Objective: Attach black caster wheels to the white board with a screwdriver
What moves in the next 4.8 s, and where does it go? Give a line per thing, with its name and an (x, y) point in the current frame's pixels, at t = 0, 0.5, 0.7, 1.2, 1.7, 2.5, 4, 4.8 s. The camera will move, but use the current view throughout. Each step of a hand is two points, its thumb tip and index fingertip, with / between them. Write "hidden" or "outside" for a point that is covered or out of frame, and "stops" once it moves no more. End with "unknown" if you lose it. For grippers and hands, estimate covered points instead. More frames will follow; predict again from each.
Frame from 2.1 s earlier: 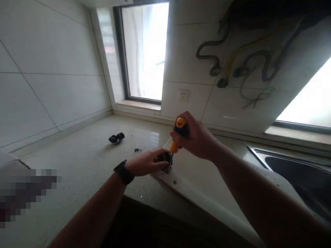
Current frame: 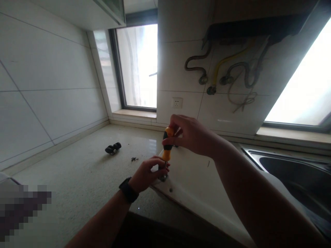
right hand: (160, 144)/(170, 133) (158, 145)/(165, 135) (158, 137)/(157, 134) (157, 139)/(164, 135) (153, 142)/(169, 134) (160, 135)/(159, 132) (168, 141)/(159, 135) (160, 146)/(167, 137)

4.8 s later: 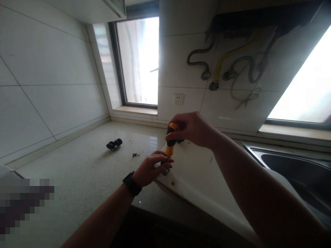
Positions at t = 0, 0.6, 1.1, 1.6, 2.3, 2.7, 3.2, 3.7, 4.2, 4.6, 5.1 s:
right hand: (163, 139)/(169, 131) (165, 142)/(162, 129) (171, 138)/(162, 128) (156, 137)/(169, 126) (164, 138)/(170, 128) (174, 137)/(163, 131) (167, 135)/(168, 126) (165, 136)/(166, 127) (159, 143)/(161, 134) (163, 139)/(159, 130) (160, 143)/(175, 132)

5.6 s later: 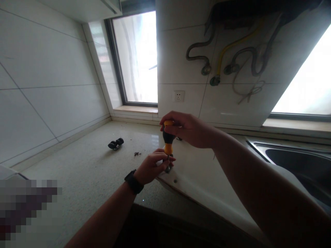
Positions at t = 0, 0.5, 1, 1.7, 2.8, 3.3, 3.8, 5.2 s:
orange and black screwdriver: (169, 143) (170, 143) (171, 144) (165, 144) (266, 132) hidden hidden outside
white board: (222, 187) (222, 187) (222, 187) (222, 187) (222, 187) (222, 187) (252, 203) (212, 195)
black caster wheel: (168, 165) (167, 166) (167, 166) (166, 165) (166, 162) (166, 163) (168, 164) (177, 133)
left hand: (170, 161)/(175, 163) (169, 162)/(175, 163) (169, 164)/(174, 164) (166, 162)/(170, 163) (169, 166)/(172, 157) (168, 163)/(173, 157) (170, 165)/(178, 159) (164, 187)/(171, 175)
right hand: (163, 129)/(161, 126) (162, 136)/(171, 127) (170, 141)/(164, 135) (155, 139)/(165, 131) (280, 95)/(276, 103) unknown

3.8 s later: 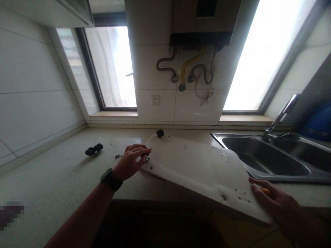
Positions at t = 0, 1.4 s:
white board: (199, 169) (173, 169)
black caster wheel: (144, 156) (151, 130)
left hand: (146, 156)/(152, 150) (141, 174)/(149, 165)

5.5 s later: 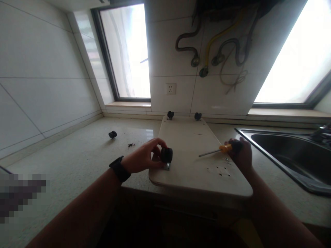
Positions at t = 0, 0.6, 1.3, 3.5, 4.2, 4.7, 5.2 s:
orange and black screwdriver: (224, 149) (225, 149) (225, 149) (231, 148) (230, 150) (232, 149) (266, 176)
small dark screw: hidden hidden hidden hidden hidden (137, 137) (167, 168)
left hand: (166, 168)/(165, 150) (166, 168)/(165, 151) (166, 168)/(165, 152) (128, 146)/(128, 144) (129, 145)/(130, 144) (137, 138)/(139, 138) (163, 171)/(152, 159)
right hand: (239, 136)/(237, 142) (239, 136)/(237, 142) (240, 135)/(237, 141) (245, 140)/(240, 139) (245, 140)/(237, 139) (250, 141)/(243, 142) (327, 173)/(297, 170)

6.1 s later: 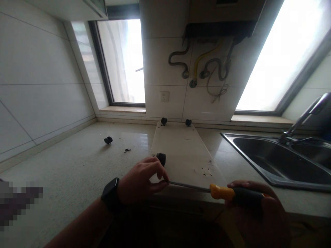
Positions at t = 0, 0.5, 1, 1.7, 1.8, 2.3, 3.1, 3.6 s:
orange and black screwdriver: (221, 193) (212, 193) (205, 177) (192, 161) (191, 161) (178, 153) (165, 141) (167, 141)
small dark screw: (168, 182) (165, 176) (161, 171) (160, 170) (160, 170) (159, 171) hidden hidden
left hand: (167, 183)/(165, 180) (162, 176)/(164, 177) (161, 174)/(165, 168) (157, 164)/(160, 165) (157, 164)/(160, 165) (157, 164)/(161, 165) (167, 154)/(164, 147) (166, 151)/(167, 144)
right hand: (264, 196)/(245, 188) (246, 201)/(236, 190) (233, 178)/(229, 173) (207, 149)/(208, 148) (206, 149)/(208, 149) (181, 139)/(184, 137) (156, 133)/(162, 124) (163, 132)/(160, 119)

